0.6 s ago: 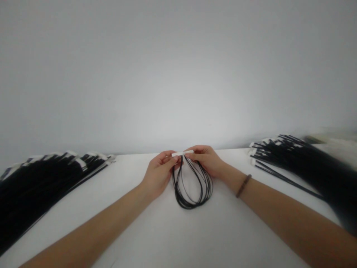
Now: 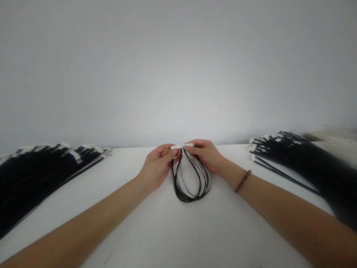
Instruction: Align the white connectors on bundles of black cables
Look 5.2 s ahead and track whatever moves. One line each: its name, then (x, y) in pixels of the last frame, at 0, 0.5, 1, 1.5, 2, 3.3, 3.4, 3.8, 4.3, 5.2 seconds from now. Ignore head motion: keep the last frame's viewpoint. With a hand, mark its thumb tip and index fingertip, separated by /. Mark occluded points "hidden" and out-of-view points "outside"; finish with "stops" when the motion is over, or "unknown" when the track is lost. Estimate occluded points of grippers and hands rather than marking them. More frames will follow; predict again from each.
black cable bundle with white connectors: (190, 175) (190, 175) (190, 175) (190, 175) (190, 175) (191, 175) (191, 176) (185, 174) (186, 172) (176, 170)
left hand: (178, 150)/(177, 146) (178, 150)/(178, 147) (179, 150)/(178, 147) (179, 150)/(178, 147) (179, 150)/(178, 147) (179, 150)/(179, 146) (180, 150)/(179, 146) (175, 148)/(173, 149) (175, 148)/(175, 145) (164, 154)/(168, 147)
right hand: (186, 149)/(184, 147) (187, 149)/(184, 147) (187, 149)/(184, 147) (187, 149)/(185, 147) (187, 149)/(184, 147) (188, 149)/(184, 147) (188, 149)/(184, 147) (189, 140)/(189, 146) (187, 143)/(192, 145) (196, 138)/(194, 142)

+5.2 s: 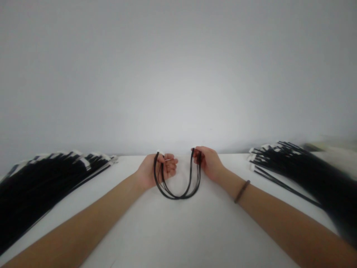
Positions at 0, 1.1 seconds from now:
left hand: (166, 163)/(170, 156) (162, 149)/(171, 150)

